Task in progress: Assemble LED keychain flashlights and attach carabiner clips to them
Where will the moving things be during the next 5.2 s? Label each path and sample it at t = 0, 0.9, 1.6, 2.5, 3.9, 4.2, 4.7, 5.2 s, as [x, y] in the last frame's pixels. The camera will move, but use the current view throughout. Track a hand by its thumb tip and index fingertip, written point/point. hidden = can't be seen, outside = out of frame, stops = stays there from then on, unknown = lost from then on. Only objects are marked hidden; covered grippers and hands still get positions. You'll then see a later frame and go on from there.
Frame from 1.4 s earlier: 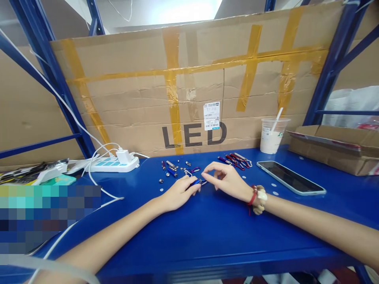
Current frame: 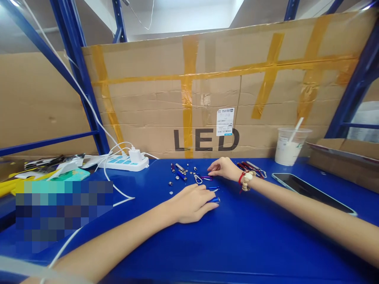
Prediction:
blue LED flashlight body: [211, 190] [208, 183] [211, 193] [213, 200] [174, 163] [167, 157] [166, 162] [176, 171]
small metal end cap: [209, 171] [220, 183] [219, 191] [220, 200] hidden hidden hidden hidden
metal end cap with key ring: [171, 184] [171, 184] [171, 184] [171, 184] [171, 184] [171, 184] [171, 184] [177, 179]
left hand: [218, 204]/[211, 206] [209, 186]/[210, 184] [214, 196]/[216, 194] [216, 204]/[214, 203] [178, 159]/[182, 168] [174, 155]/[172, 159] [177, 171]/[170, 167] [178, 181]/[176, 178]
right hand: [209, 175]/[208, 173] [220, 182]/[216, 182] [220, 191]/[221, 192] [220, 200]/[223, 204] [220, 189]/[223, 195] [223, 197]/[230, 202] [217, 190]/[225, 198] [217, 190]/[224, 197]

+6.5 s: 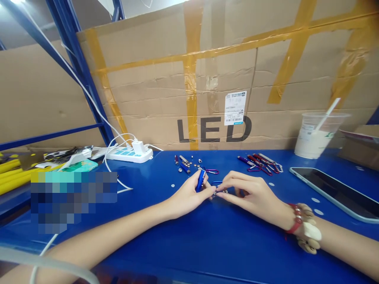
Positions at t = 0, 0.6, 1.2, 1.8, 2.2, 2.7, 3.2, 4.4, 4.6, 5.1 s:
blue LED flashlight body: [200, 180] [201, 183] [212, 186] [214, 195] [217, 201] [218, 199] [211, 185] [199, 173] [199, 176] [200, 178]
metal end cap with key ring: [214, 192] [214, 198] [221, 185] [223, 193] [225, 199] [226, 196] [220, 183] [201, 166] stops
left hand: [218, 185]/[208, 187] [219, 187]/[211, 188] [217, 187]/[220, 191] [218, 198]/[224, 196] [221, 205]/[219, 204] [221, 204]/[218, 201] [215, 186]/[214, 187] [210, 170]/[203, 181] [215, 174]/[205, 183] [218, 181]/[206, 184]
right hand: [221, 195]/[217, 192] [220, 199]/[216, 197] [222, 184]/[223, 188] [225, 191]/[227, 196] [226, 200]/[234, 215] [224, 199]/[240, 219] [225, 175]/[227, 200] [218, 189]/[218, 191] [219, 185]/[217, 185] [219, 190]/[209, 176]

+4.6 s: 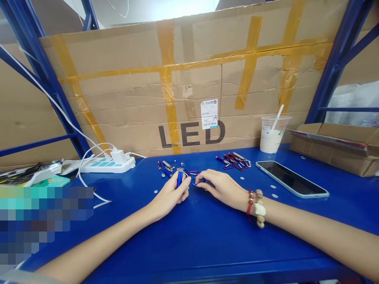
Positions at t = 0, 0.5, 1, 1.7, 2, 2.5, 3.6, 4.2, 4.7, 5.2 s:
blue LED flashlight body: [179, 179] [179, 181] [179, 182] [179, 184] [182, 188] hidden [186, 192] [200, 161] [215, 165] [219, 162]
blue carabiner clip: [197, 184] [196, 185] [195, 191] [194, 195] [197, 196] [200, 174] [201, 188] [213, 162] hidden hidden
metal end cap with key ring: [181, 170] [182, 170] [183, 172] [182, 173] [186, 178] [191, 181] [196, 187] [210, 161] hidden hidden
left hand: [192, 176]/[185, 185] [195, 182]/[186, 185] [196, 183]/[184, 186] [194, 185]/[185, 189] [196, 188]/[186, 192] [193, 182]/[186, 195] [198, 189]/[195, 198] [180, 166]/[176, 172] stops
right hand: [198, 185]/[196, 186] [197, 190]/[189, 178] [196, 196]/[187, 191] [197, 201]/[193, 198] [197, 201]/[196, 203] [204, 181]/[197, 179] [199, 191]/[189, 174] [213, 161]/[207, 160] [213, 171]/[212, 167] [217, 167]/[217, 164]

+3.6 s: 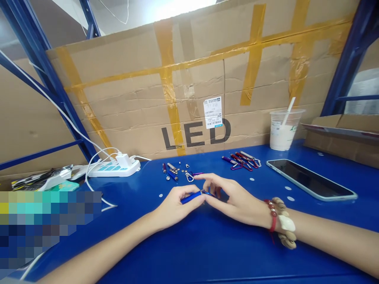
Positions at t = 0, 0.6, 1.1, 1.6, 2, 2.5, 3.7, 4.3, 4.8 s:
blue LED flashlight body: [191, 197] [206, 163] [221, 166] [226, 162] stops
blue carabiner clip: [207, 192] [219, 163] hidden hidden hidden hidden hidden hidden [234, 168]
metal end cap with key ring: [202, 192] [215, 162] hidden hidden hidden hidden hidden hidden hidden
left hand: [204, 194]/[202, 203] [184, 169]/[180, 175] [185, 171]/[181, 175] [186, 171]/[181, 176] [189, 174]/[186, 178] [195, 204]/[201, 203] [192, 188]/[195, 178] [189, 184]/[192, 180] [192, 190]/[193, 188]
right hand: [205, 196]/[194, 177] [219, 162]/[212, 161] [220, 173]/[218, 168] [224, 168]/[224, 165] [212, 181]/[197, 171] [206, 211]/[187, 201] [207, 190]/[187, 179] [212, 173]/[207, 169] [215, 166]/[237, 177]

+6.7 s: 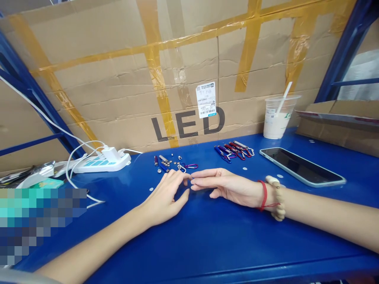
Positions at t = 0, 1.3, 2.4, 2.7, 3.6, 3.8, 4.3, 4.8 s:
left hand: [187, 189]/[194, 183] [151, 166]/[158, 162] [153, 166]/[155, 158] [155, 166]/[157, 158] [158, 166]/[159, 158] stops
right hand: [197, 183]/[187, 175] [193, 192]/[188, 180] [193, 191]/[187, 181] [193, 194]/[186, 181] [193, 191]/[186, 180] stops

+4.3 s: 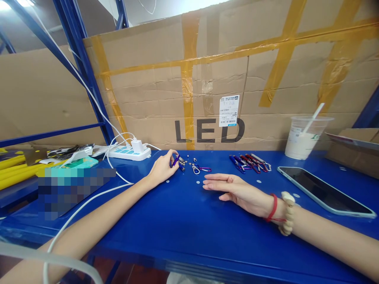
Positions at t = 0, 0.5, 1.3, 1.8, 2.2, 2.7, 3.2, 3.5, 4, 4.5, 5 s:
small metal end cap: hidden hidden hidden hidden [217, 185] [213, 183] [199, 167] hidden hidden hidden hidden
purple LED flashlight body: [175, 161] [175, 161] [176, 157] [175, 156] [175, 159] [173, 156] [171, 155] [178, 157] [181, 158] [182, 160] [193, 169]
left hand: [177, 162]/[179, 155] [177, 163]/[179, 156] [175, 159]/[177, 150] [175, 159]/[178, 153] [177, 161]/[178, 157] [176, 156]/[177, 155] [176, 152]/[175, 160] [181, 157]/[184, 159] [184, 159]/[186, 160] [185, 161]/[186, 161] [194, 174]/[194, 174]
right hand: [208, 185]/[202, 176] [208, 186]/[202, 177] [207, 188]/[202, 178] [208, 187]/[202, 179] [215, 174]/[213, 167] [213, 184]/[212, 185] [199, 168]/[198, 167] [189, 161]/[189, 164] [189, 167]/[192, 168] [190, 168]/[192, 168] [194, 168]/[193, 168]

